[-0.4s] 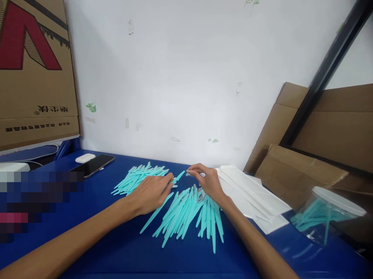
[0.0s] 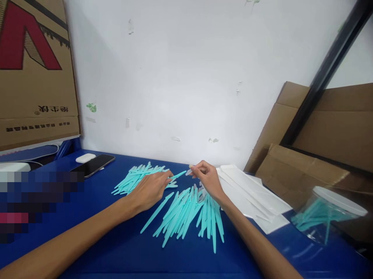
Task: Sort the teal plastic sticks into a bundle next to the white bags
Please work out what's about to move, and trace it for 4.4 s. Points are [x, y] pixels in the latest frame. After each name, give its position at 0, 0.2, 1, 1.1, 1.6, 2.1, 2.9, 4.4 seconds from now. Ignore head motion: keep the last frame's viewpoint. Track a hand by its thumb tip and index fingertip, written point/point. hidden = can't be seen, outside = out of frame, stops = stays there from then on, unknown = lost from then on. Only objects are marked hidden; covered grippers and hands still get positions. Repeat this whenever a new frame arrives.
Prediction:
teal plastic stick: [174, 177] [176, 178] [177, 173] [177, 175] [168, 171] hidden hidden hidden
teal plastic stick: [157, 212] [157, 212] [157, 212] [157, 212] [157, 212] [157, 212] [152, 215] [172, 180]
small clear plastic cap: [189, 172] [188, 172] [191, 168] [190, 170] [178, 166] hidden hidden hidden
small clear plastic cap: hidden hidden hidden hidden hidden hidden [198, 184] [185, 177]
left hand: [171, 180]/[173, 179] [173, 180]/[175, 180] [171, 177]/[174, 175] [172, 178]/[175, 176] [166, 173]/[167, 173] [169, 190]/[161, 195] [164, 200]/[159, 201] [165, 179]/[172, 177]
right hand: [192, 167]/[194, 172] [190, 168]/[191, 173] [196, 163]/[197, 169] [192, 165]/[194, 171] [190, 168]/[187, 170] [201, 179]/[200, 180] [201, 182]/[198, 184] [183, 180]/[182, 170]

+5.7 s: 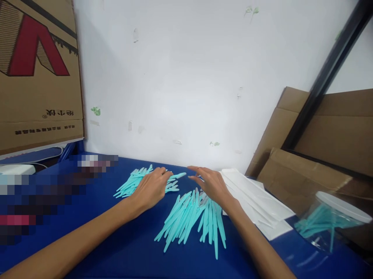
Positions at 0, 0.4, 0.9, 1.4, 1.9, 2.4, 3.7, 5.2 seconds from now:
teal plastic stick: hidden hidden [174, 202] [178, 189] [172, 177] [175, 174] [170, 174] hidden
small clear plastic cap: hidden hidden [204, 187] [197, 177] [193, 178] [192, 175] [181, 172] hidden
left hand: [164, 178]/[172, 175] [160, 177]/[160, 179] [174, 206]/[168, 210] [172, 187]/[170, 190] [167, 177]/[171, 175] [167, 176]/[169, 174] [161, 176]/[161, 180] [168, 206]/[163, 205]
right hand: [193, 177]/[189, 169] [203, 179]/[202, 181] [207, 187]/[204, 189] [201, 179]/[200, 180] [199, 177]/[194, 178] [197, 175]/[194, 177] [195, 176]/[190, 174] [196, 176]/[189, 170]

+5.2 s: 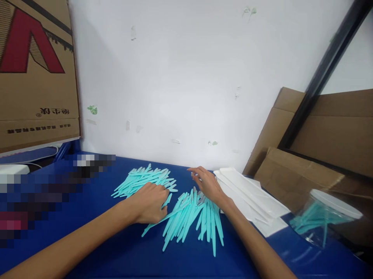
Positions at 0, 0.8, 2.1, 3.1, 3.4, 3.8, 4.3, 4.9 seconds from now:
teal plastic stick: [162, 208] [172, 179] [158, 170] hidden hidden hidden hidden hidden
teal plastic stick: [165, 218] [165, 218] [165, 218] [171, 182] [169, 178] [171, 179] [169, 178] [168, 181]
small clear plastic cap: hidden [191, 172] [165, 166] hidden hidden hidden hidden hidden
small clear plastic cap: hidden hidden hidden [192, 173] [188, 174] [184, 178] [181, 178] [175, 180]
left hand: [166, 205]/[161, 205] [169, 182]/[171, 181] [150, 178]/[159, 171] [170, 183]/[168, 187] [166, 179]/[168, 180] [167, 179]/[169, 180] [166, 179]/[168, 179] [169, 183]/[172, 184]
right hand: [194, 175]/[187, 169] [193, 168]/[193, 171] [198, 175]/[195, 174] [193, 176]/[189, 171] [190, 178]/[185, 173] [187, 180]/[182, 172] [187, 181]/[181, 173] [181, 185]/[175, 178]

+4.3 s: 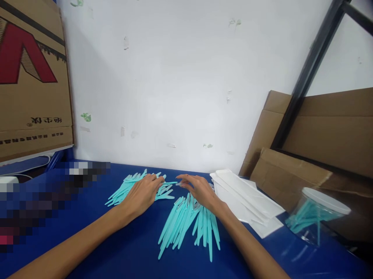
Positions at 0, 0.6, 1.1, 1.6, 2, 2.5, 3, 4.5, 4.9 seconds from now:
teal plastic stick: hidden hidden hidden hidden [167, 218] [165, 213] [167, 210] [166, 189] [140, 176]
small clear plastic cap: hidden hidden hidden hidden hidden [187, 180] [184, 184] [176, 188] hidden
left hand: [161, 184]/[164, 184] [165, 189]/[168, 189] [155, 181]/[157, 182] [164, 189]/[160, 193] [170, 213]/[164, 216] [166, 212]/[160, 214] [166, 209]/[160, 216] [158, 191]/[163, 192] [145, 179]/[142, 184]
right hand: [182, 185]/[176, 178] [177, 190]/[170, 183] [188, 182]/[186, 178] [198, 181]/[199, 182] [195, 183]/[197, 186] [189, 182]/[189, 182] [185, 187]/[183, 184] [177, 190]/[174, 186] [198, 177]/[196, 175]

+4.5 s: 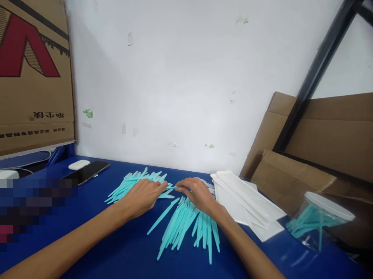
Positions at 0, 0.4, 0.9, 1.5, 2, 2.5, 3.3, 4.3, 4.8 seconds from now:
teal plastic stick: [166, 188] [141, 174] hidden hidden hidden hidden hidden hidden hidden
teal plastic stick: [163, 215] [163, 215] [165, 212] [167, 199] [170, 187] [168, 188] [167, 187] stops
small clear plastic cap: hidden hidden hidden hidden [189, 173] [180, 195] [182, 191] [181, 185] [181, 184]
left hand: [158, 190]/[163, 191] [145, 178]/[142, 182] [172, 211]/[167, 207] [166, 201]/[162, 204] [163, 190]/[168, 187] [161, 190]/[168, 188] [164, 188]/[167, 186] [163, 188]/[166, 187] [161, 186]/[166, 185]
right hand: [178, 189]/[175, 186] [198, 178]/[197, 175] [200, 183]/[197, 180] [200, 183]/[193, 180] [193, 175]/[189, 174] [188, 182]/[185, 181] [183, 189]/[185, 192] [183, 186]/[181, 186] [184, 183]/[180, 184]

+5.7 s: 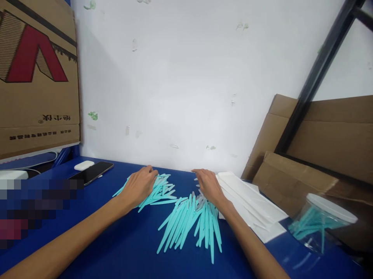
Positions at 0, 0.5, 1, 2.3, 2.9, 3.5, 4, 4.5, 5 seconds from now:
teal plastic stick: [162, 202] [165, 202] [171, 197] [177, 180] [168, 176] hidden hidden hidden hidden
teal plastic stick: hidden hidden hidden hidden hidden [169, 217] [167, 214] [173, 197] [170, 185]
small clear plastic cap: hidden hidden [196, 180] [191, 177] [179, 172] hidden hidden hidden hidden
small clear plastic cap: hidden hidden hidden hidden hidden hidden [197, 182] [191, 180] [185, 184]
left hand: [157, 179]/[159, 179] [167, 201]/[165, 200] [166, 199]/[165, 201] [160, 187]/[168, 183] [158, 181]/[162, 178] [176, 205]/[169, 206] [171, 210]/[164, 215] [171, 197]/[168, 202] [166, 186]/[167, 188]
right hand: [195, 177]/[189, 173] [200, 184]/[199, 187] [199, 180]/[198, 183] [192, 175]/[192, 178] [197, 174]/[194, 176] [200, 182]/[199, 185] [203, 184]/[196, 182] [192, 182]/[190, 180] [188, 183]/[185, 184]

